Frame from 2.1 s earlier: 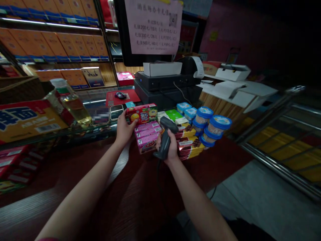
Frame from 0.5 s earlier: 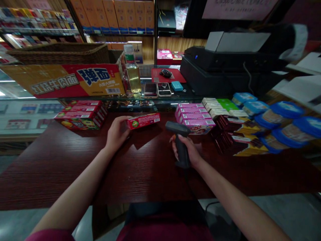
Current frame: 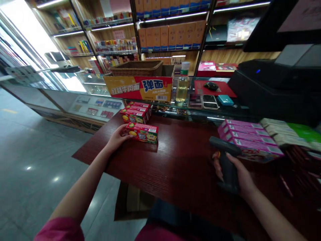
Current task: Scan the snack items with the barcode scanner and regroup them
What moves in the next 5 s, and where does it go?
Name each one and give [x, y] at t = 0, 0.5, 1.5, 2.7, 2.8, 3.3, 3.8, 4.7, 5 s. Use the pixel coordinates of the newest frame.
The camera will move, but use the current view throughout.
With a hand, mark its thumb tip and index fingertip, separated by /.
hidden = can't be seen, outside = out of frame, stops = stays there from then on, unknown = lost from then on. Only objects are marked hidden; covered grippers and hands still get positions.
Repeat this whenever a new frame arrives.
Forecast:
gray handheld barcode scanner: [227, 163] [226, 164] [280, 162] [241, 161] [236, 159] [229, 158] [162, 135] [161, 131] [164, 132]
red snack box: [143, 133] [128, 122] stops
pink snack box: [258, 151] [258, 151] [258, 151] [195, 128] [196, 130] [194, 126] [135, 104] [137, 99] [136, 99]
left hand: [134, 136]/[132, 125] [119, 124]/[120, 120] [165, 136]/[168, 124] [180, 132]/[181, 124] [181, 132]/[183, 125] [179, 130]/[177, 122] [128, 108]/[125, 101] [131, 100]/[131, 96] [128, 101]/[122, 92]
right hand: [223, 152]/[215, 157] [220, 153]/[214, 158] [285, 154]/[260, 154] [240, 151]/[227, 156] [235, 150]/[224, 155] [228, 149]/[216, 153] [161, 128]/[157, 133] [161, 123]/[156, 128] [163, 124]/[159, 129]

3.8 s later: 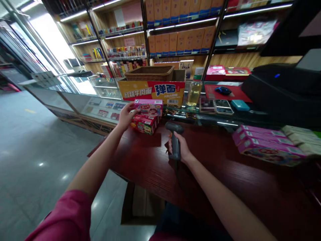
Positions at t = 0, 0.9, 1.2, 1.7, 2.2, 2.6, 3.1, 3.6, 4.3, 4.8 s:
gray handheld barcode scanner: [175, 139] [174, 135] [176, 136] [245, 162] [309, 180] [297, 182] [279, 180] [226, 157] [196, 144] [200, 145]
pink snack box: [148, 108] [149, 102] [148, 103] [149, 99] stops
pink snack box: [273, 153] [273, 153] [273, 153] [273, 153] [269, 148] [235, 144] [228, 145] [173, 115] [145, 106] [145, 105]
left hand: [141, 111]/[139, 104] [144, 104]/[143, 99] [141, 104]/[135, 96] [199, 133]/[198, 123] [254, 149]/[249, 138] [217, 144]/[218, 136] [209, 144]/[213, 137] [164, 118]/[160, 108] [141, 105]/[136, 99] [143, 106]/[133, 96]
right hand: [174, 132]/[170, 137] [173, 127]/[168, 132] [176, 128]/[171, 133] [245, 155]/[232, 156] outside/[293, 170] [300, 172]/[274, 172] [277, 169]/[258, 173] [225, 148]/[214, 153] [195, 136]/[187, 141] [200, 136]/[192, 141]

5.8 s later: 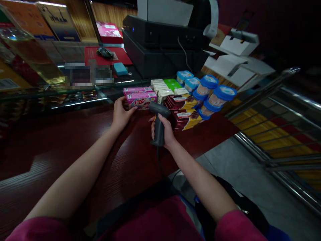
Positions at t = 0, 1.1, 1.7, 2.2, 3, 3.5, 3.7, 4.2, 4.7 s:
gray handheld barcode scanner: [159, 123] [151, 132] [52, 165] outside [17, 163] [112, 137] [143, 126] [153, 119] [152, 121]
pink snack box: [140, 100] [114, 116] outside outside outside outside stops
pink snack box: [137, 90] [137, 90] [137, 90] [137, 90] [137, 90] [137, 90] [137, 90] [139, 96] [125, 104]
left hand: [135, 108]/[128, 98] [100, 126]/[94, 116] outside outside outside outside [84, 141]/[82, 126] [132, 104]/[127, 96] [116, 116]/[112, 108]
right hand: [158, 113]/[152, 120] [148, 124]/[142, 132] [44, 153]/[41, 164] outside [7, 150]/[11, 160] [108, 127]/[106, 134] [141, 116]/[136, 123] [152, 109]/[146, 116] [151, 110]/[144, 118]

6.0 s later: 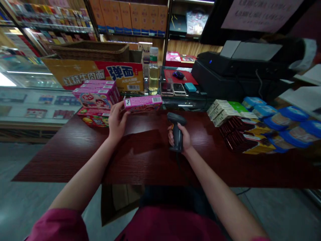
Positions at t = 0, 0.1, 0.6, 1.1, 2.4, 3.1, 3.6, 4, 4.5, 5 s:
gray handheld barcode scanner: [177, 131] [163, 131] [129, 127] [127, 123] [199, 139] [272, 169] [258, 163] [194, 133] [184, 129] [192, 127]
pink snack box: [143, 104] [121, 101] [81, 103] [77, 105] [97, 99] stops
brown and yellow snack packet: hidden hidden hidden hidden hidden [255, 134] [224, 135] [173, 119] [168, 117] [167, 117]
left hand: [130, 111]/[126, 102] [110, 108]/[107, 101] [76, 106]/[77, 100] [74, 107]/[75, 100] unknown
right hand: [176, 122]/[170, 128] [164, 121]/[158, 128] [130, 117]/[124, 124] [127, 114]/[123, 121] [200, 132]/[189, 135] [284, 167]/[262, 160] [262, 160]/[245, 155] [193, 126]/[186, 132] [181, 122]/[177, 129] [192, 121]/[185, 126]

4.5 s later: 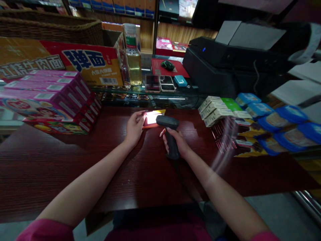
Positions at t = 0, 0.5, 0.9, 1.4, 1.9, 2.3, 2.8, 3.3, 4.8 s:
gray handheld barcode scanner: [170, 135] [180, 133] [177, 135] [176, 135] [175, 135] [215, 141] [251, 169] [221, 156] [171, 130]
brown and yellow snack packet: [153, 118] [152, 120] [137, 122] [115, 111] [114, 108] [121, 111] stops
brown and yellow snack packet: hidden hidden hidden hidden hidden hidden [246, 128] [190, 118] [120, 110]
left hand: [145, 116]/[145, 113] [137, 122]/[145, 117] [130, 128]/[134, 121] [124, 121]/[122, 112] [125, 120]/[120, 108] [168, 142]/[176, 128] [234, 132]/[244, 122] [182, 123]/[182, 118] [107, 116]/[113, 111]
right hand: [167, 127]/[163, 135] [179, 125]/[172, 130] [176, 127]/[169, 132] [173, 127]/[167, 132] [174, 127]/[167, 132] [218, 136]/[204, 135] [262, 166]/[241, 160] [223, 150]/[209, 150] [169, 123]/[163, 128]

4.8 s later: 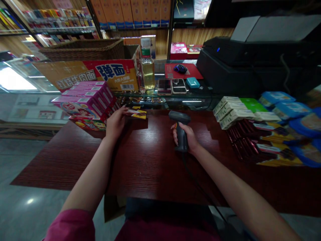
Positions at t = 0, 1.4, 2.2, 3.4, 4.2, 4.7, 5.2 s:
gray handheld barcode scanner: [181, 130] [181, 130] [301, 187] [179, 127] stops
brown and yellow snack packet: hidden hidden [271, 133] [160, 113] [152, 114] [129, 109] [132, 108]
left hand: [125, 117]/[130, 112] [139, 118]/[134, 109] [255, 136]/[270, 120] [155, 111]/[156, 109] [145, 117]/[147, 110] [120, 115]/[127, 110] [138, 120]/[133, 111]
right hand: [179, 122]/[174, 128] [179, 122]/[174, 127] [293, 180]/[279, 173] [175, 124]/[173, 125] [178, 123]/[176, 123] stops

